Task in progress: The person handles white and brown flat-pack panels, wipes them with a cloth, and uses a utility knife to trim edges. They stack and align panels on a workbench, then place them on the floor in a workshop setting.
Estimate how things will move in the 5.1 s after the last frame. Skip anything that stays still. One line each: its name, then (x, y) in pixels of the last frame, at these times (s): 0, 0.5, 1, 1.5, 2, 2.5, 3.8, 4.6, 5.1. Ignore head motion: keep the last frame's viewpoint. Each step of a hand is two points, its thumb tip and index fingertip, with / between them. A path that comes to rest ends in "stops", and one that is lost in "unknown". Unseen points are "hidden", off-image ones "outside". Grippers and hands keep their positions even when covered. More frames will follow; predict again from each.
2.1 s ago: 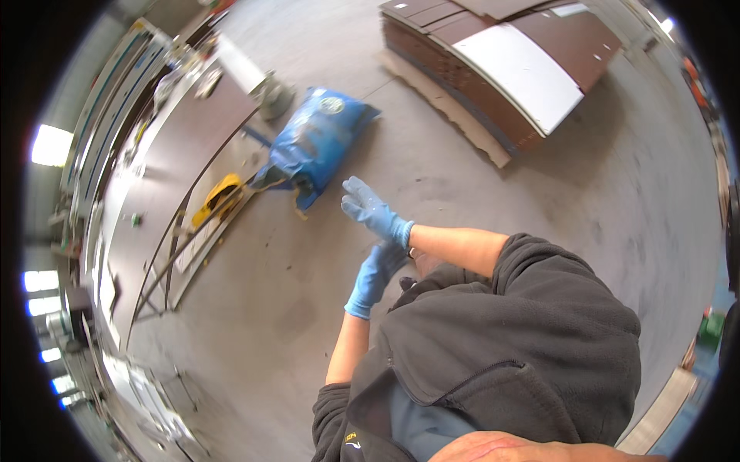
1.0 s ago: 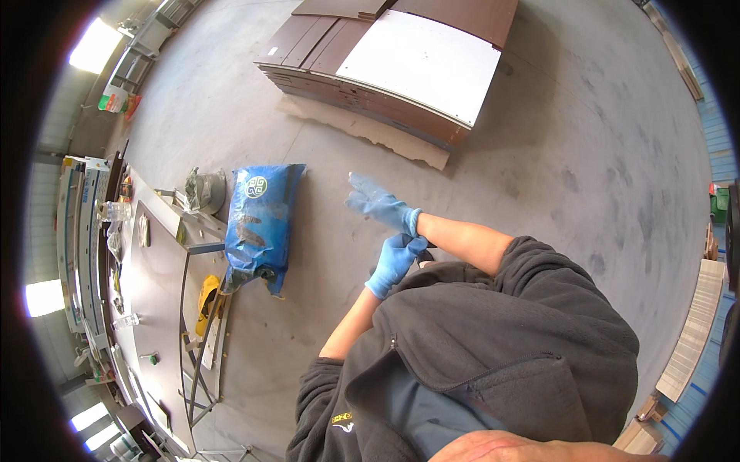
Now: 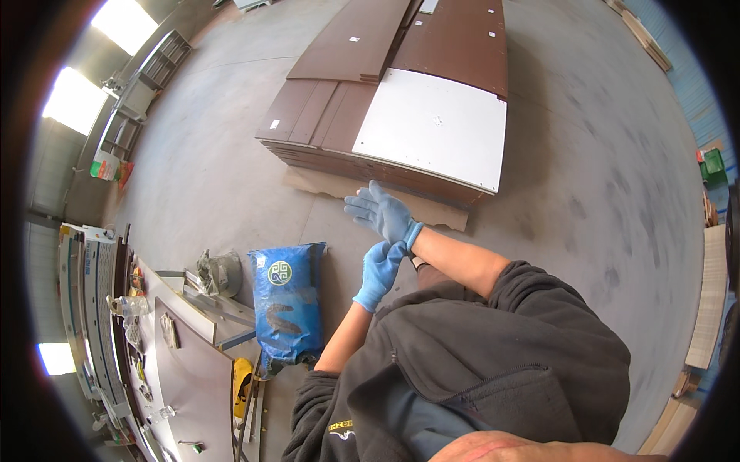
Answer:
left hand: (402, 245)/(395, 254) (399, 218)/(400, 232) (337, 297)/(342, 305) (348, 364)/(358, 363) (382, 391)/(386, 386) (370, 452)/(375, 446) outside outside outside
right hand: (372, 181)/(357, 193) (349, 173)/(338, 200) (374, 217)/(385, 227) (335, 255)/(345, 253) (300, 306)/(304, 296) (307, 415)/(309, 404) outside outside outside

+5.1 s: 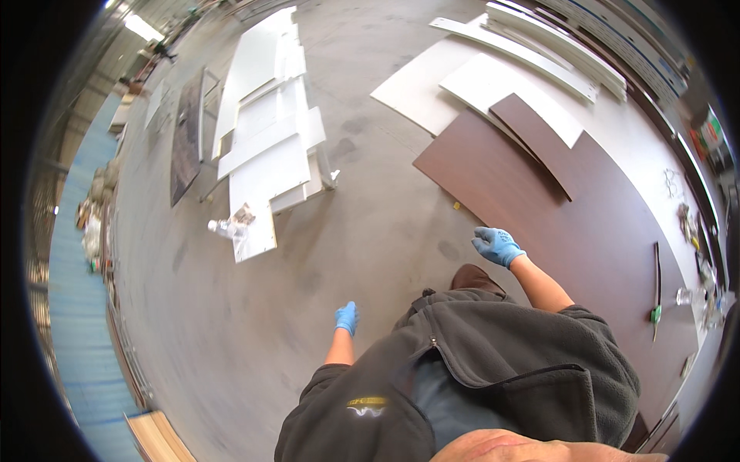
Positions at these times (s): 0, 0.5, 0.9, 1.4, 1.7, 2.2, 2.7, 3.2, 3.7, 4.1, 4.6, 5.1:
white rectangular panel with label: (504, 90) (504, 90) (504, 90) (504, 90) (504, 90) (504, 90) (504, 90) (515, 116) (514, 105) (552, 120) (567, 262) (547, 341)
short narrow brown panel: (536, 141) (536, 141) (533, 133) (545, 139) (574, 107) (552, 109) (499, 119) (495, 107) (496, 107) (496, 107) (496, 107) hidden
left hand: (353, 301)/(357, 305) (365, 246)/(367, 252) (358, 213)/(360, 221) (423, 129)/(426, 135) (445, 97)/(441, 103) (458, 57)/(483, 80) (435, 102)/(445, 102) (449, 79)/(444, 88) (471, 58)/(470, 66) (498, 37)/(507, 45) (572, 167)/(576, 184) (581, 304)/(573, 315)
right hand: (476, 242)/(477, 235) (515, 174)/(526, 155) (538, 175)/(559, 147) (548, 170)/(557, 153) (580, 154)/(587, 147) (549, 164)/(555, 151) (498, 163)/(501, 153) (495, 175)/(505, 163) (568, 167)/(566, 182) (599, 256)/(585, 251) (528, 392)/(511, 384) (490, 403)/(493, 410)

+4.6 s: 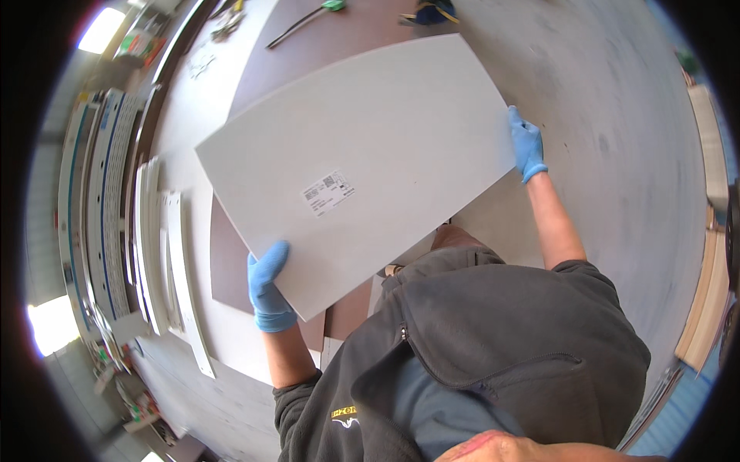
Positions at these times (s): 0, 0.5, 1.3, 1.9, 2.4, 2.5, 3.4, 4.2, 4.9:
white rectangular panel with label: (364, 162) (442, 136) (464, 35) (549, 14) outside outside outside outside outside
left hand: (276, 248)/(285, 219) (409, 131)/(421, 128) outside/(431, 4) outside outside outside outside outside outside
right hand: (506, 110)/(507, 134) (528, 134)/(529, 123) (578, 92)/(561, 101) (632, 32)/(621, 23) outside outside outside outside outside

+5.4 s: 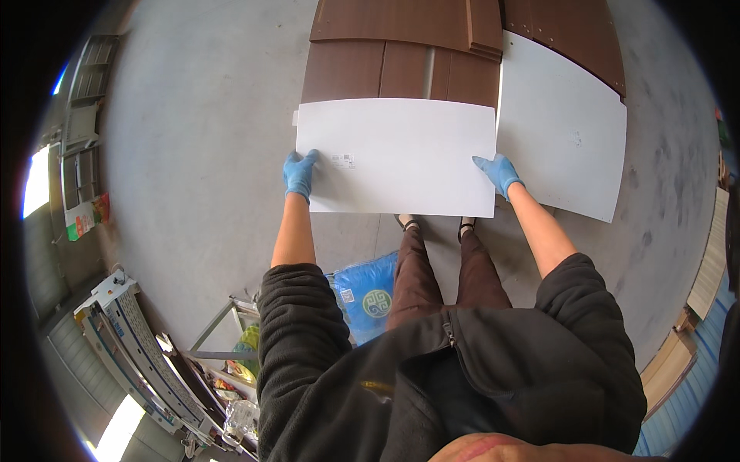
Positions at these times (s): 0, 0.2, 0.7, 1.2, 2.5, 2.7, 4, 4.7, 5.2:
white rectangular panel with label: (399, 156) (392, 142) (391, 133) (383, 130) (373, 129) (373, 130) (364, 133) (371, 130) (371, 130)
left hand: (315, 150)/(307, 152) (315, 133)/(306, 135) (300, 137)/(281, 138) (307, 160)/(301, 162) (329, 164)/(336, 162) stops
right hand: (475, 158)/(482, 161) (464, 145)/(471, 149) (473, 145)/(479, 155) (463, 150)/(489, 136) (436, 188)/(428, 151) (435, 185)/(427, 151) unknown

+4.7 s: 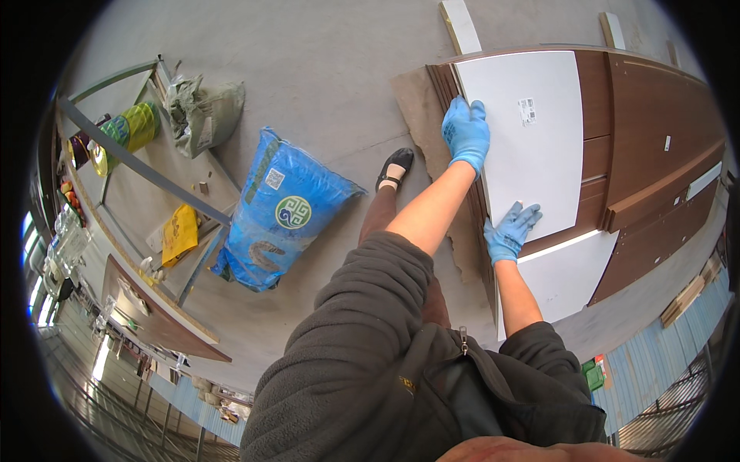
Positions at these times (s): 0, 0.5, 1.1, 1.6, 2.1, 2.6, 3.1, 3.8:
left hand: (479, 104)/(470, 108) (477, 103)/(468, 106) (444, 149)/(430, 135) (407, 159)/(395, 144) (541, 43)/(527, 39) (537, 43)/(524, 40) (537, 43)/(523, 39) (519, 47)/(505, 35)
right hand: (489, 219)/(524, 200) (487, 218)/(522, 200) (483, 208)/(518, 190) (504, 201)/(536, 190) (505, 204)/(534, 197) (507, 203)/(533, 197) (507, 204)/(533, 197) (509, 205)/(539, 197)

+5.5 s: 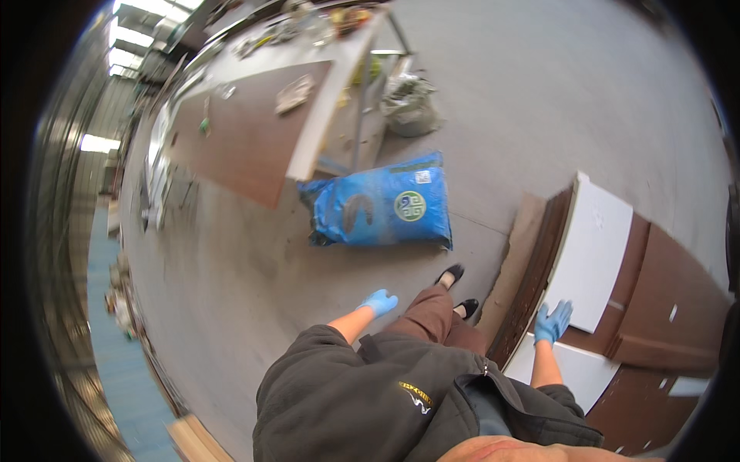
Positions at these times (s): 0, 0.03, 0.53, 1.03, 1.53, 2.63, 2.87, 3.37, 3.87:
left hand: (397, 298)/(388, 296) (391, 302)/(383, 300) (335, 320)/(338, 320) (297, 283)/(302, 286) (337, 272)/(339, 273) (418, 146)/(418, 153) (447, 124)/(446, 130) (481, 49)/(477, 57) outside/(492, 5)
right hand: (545, 305)/(563, 302) (539, 308)/(557, 303) (431, 288)/(451, 280) (391, 324)/(406, 323) (445, 344)/(453, 345) (541, 233)/(543, 245) (570, 176)/(568, 189) (575, 134)/(576, 151) (570, 53)/(572, 60)

